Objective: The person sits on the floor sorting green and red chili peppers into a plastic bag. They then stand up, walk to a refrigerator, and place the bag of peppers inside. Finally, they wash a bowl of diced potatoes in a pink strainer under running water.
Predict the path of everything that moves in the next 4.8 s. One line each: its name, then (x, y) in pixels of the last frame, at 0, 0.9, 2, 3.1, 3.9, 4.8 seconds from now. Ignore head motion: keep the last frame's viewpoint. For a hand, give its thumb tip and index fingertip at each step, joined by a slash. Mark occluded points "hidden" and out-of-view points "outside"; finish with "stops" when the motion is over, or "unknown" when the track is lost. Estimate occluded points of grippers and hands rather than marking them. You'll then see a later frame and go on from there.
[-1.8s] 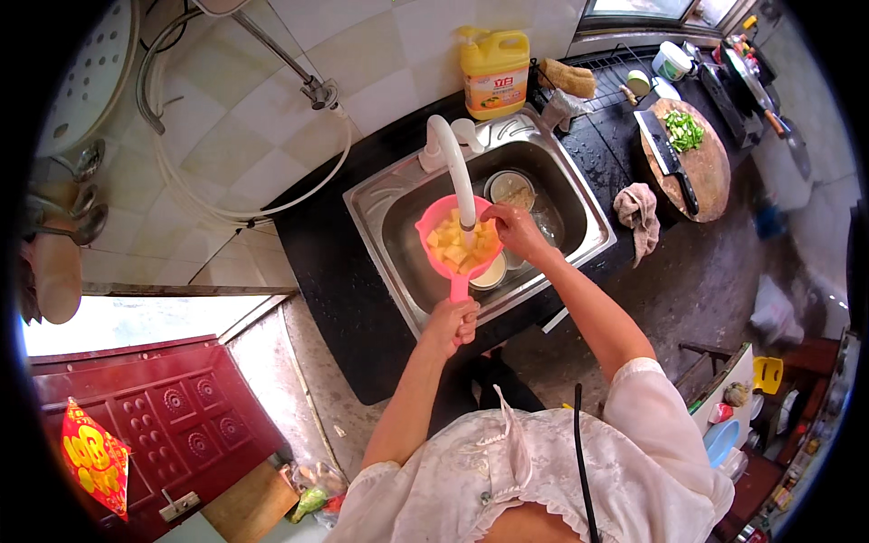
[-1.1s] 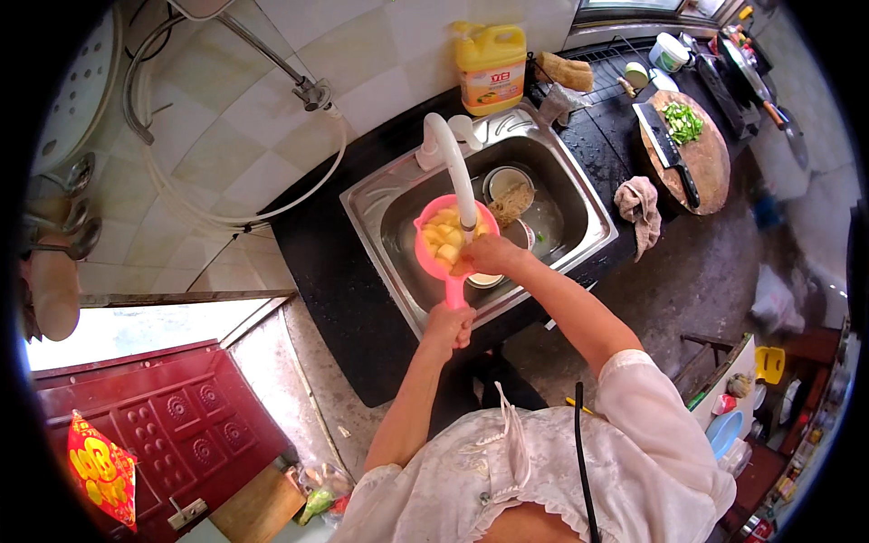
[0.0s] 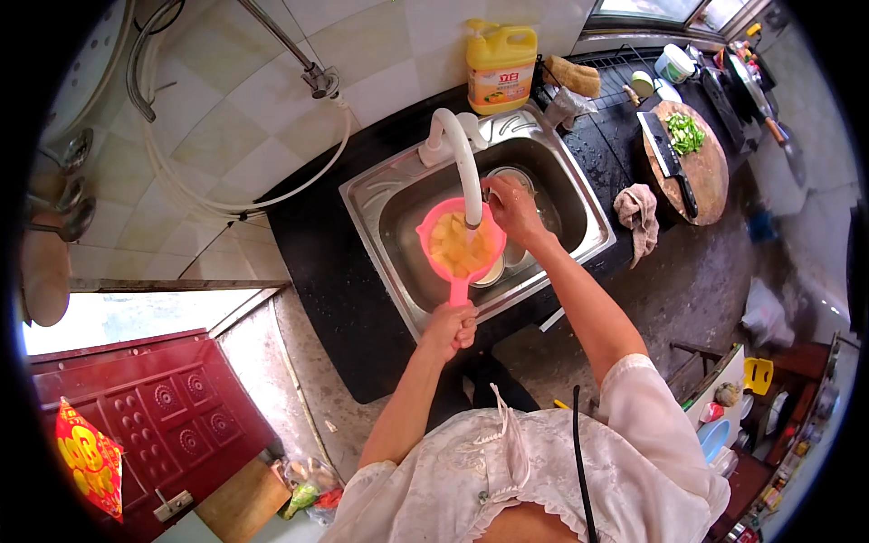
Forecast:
pink plastic strainer scoop with diced potatoes: (462, 243) (461, 251) (457, 255) (422, 267) (483, 318) (747, 307)
left hand: (476, 310)/(464, 315) (477, 315)/(466, 318) (472, 320)/(461, 325) (429, 343)/(419, 343) (427, 384)/(428, 375) (704, 336)/(704, 330)
right hand: (495, 200)/(485, 185) (496, 185)/(485, 147) (492, 191)/(486, 147) (542, 224)/(539, 192) (587, 368)/(582, 361) (644, 425)/(643, 421)

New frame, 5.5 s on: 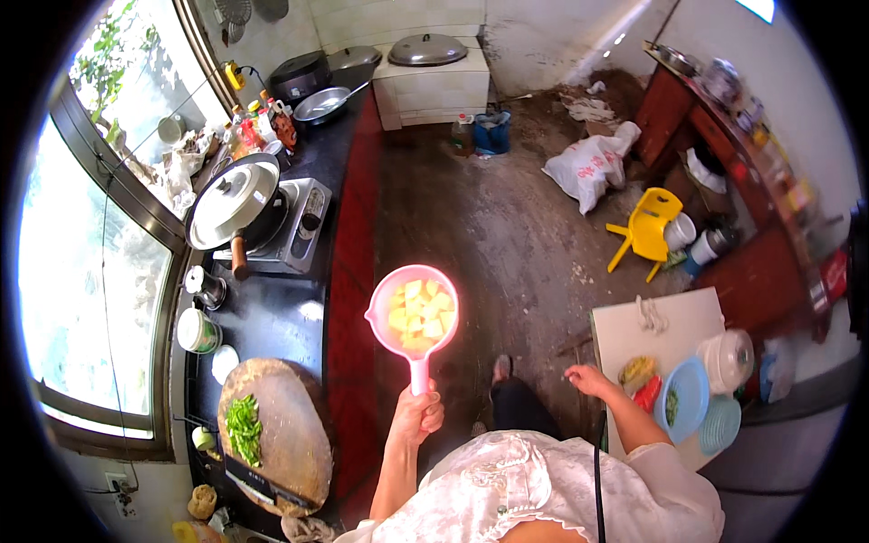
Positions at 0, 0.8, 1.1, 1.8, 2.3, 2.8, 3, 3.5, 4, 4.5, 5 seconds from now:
pink plastic strainer scoop with diced potatoes: (414, 315) (412, 107) (406, 78) (376, 61) (357, 66) (349, 73) stops
left hand: (437, 396)/(431, 389) (424, 144)/(420, 143) (415, 104)/(412, 103) (389, 70)/(388, 70) (370, 76)/(369, 76) (351, 84)/(363, 83) (382, 88)/(389, 86) (460, 80)/(464, 81) (495, 80)/(502, 84) (519, 73)/(520, 76) (519, 105)/(524, 111)
right hand: (571, 378)/(567, 375) (498, 188)/(496, 189) (501, 162)/(500, 163) (411, 65)/(408, 69) (383, 67)/(375, 67) (448, 79)/(446, 80) (483, 96)/(482, 98) (539, 116)/(539, 120) (552, 95)/(550, 99) (556, 87)/(554, 90) (553, 96)/(551, 98)

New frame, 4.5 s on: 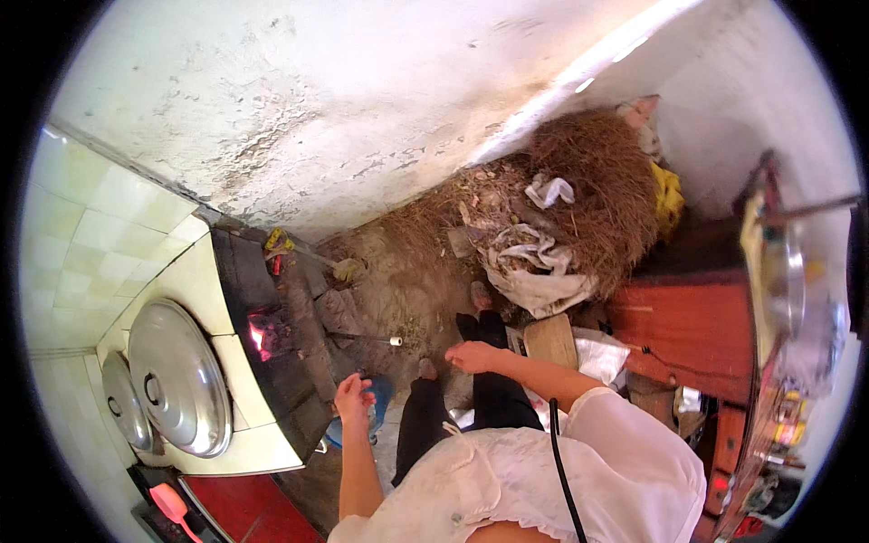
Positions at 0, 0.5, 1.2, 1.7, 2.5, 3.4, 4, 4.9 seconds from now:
long metal fire poker: (364, 338) (364, 338) (393, 354) (396, 363) (376, 336) (366, 330) (385, 340) (401, 358)
charred burning log: (273, 334) (273, 334) (273, 334) (273, 334) (267, 342) (266, 342) (280, 330) (310, 329)
left hand: (357, 377)/(361, 376) (383, 366)/(396, 365) (412, 355)/(413, 357) (428, 373)/(430, 377) (383, 335)/(388, 337) (375, 324)/(382, 326) (408, 335)/(412, 338) (453, 366)/(452, 369)
right hand: (456, 361)/(450, 358) (449, 302)/(446, 304) (440, 318)/(434, 321) (435, 327)/(432, 328) (425, 333)/(422, 333) (405, 318)/(390, 311) (408, 320)/(393, 315) (413, 323)/(400, 319)

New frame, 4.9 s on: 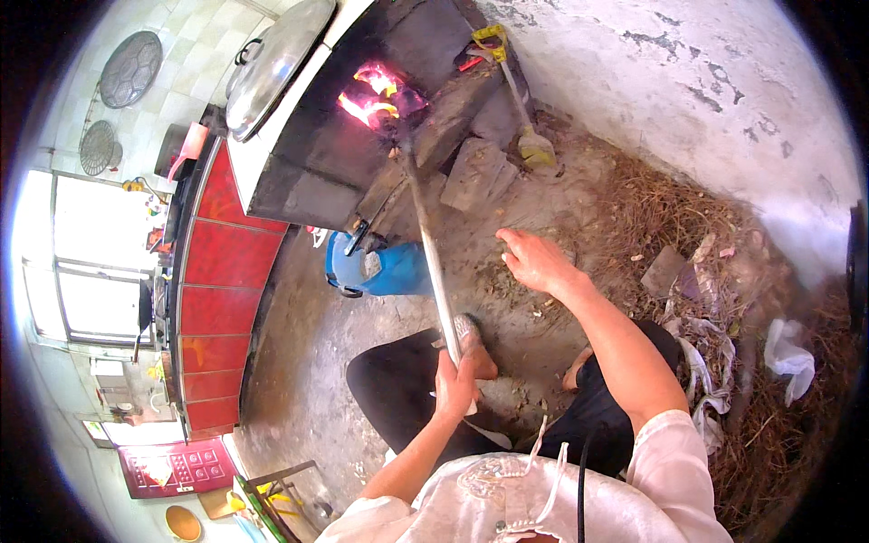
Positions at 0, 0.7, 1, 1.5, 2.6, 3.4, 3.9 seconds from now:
long metal fire poker: (432, 258) (458, 229) (456, 226) (424, 201) (412, 194) (416, 226) (455, 253)
charred burning log: (390, 105) (393, 103) (393, 103) (369, 93) stops
left hand: (469, 351)/(467, 353) (484, 289)/(484, 301) (488, 286)/(483, 297) (457, 246)/(454, 256) (442, 244)/(432, 253) (450, 314)/(443, 320) (467, 309)/(467, 318)
right hand: (508, 256)/(504, 234) (517, 259)/(514, 237) (527, 254)/(522, 231) (524, 254)/(520, 232) (521, 256)/(517, 234) (524, 252)/(521, 234) (529, 246)/(528, 231)

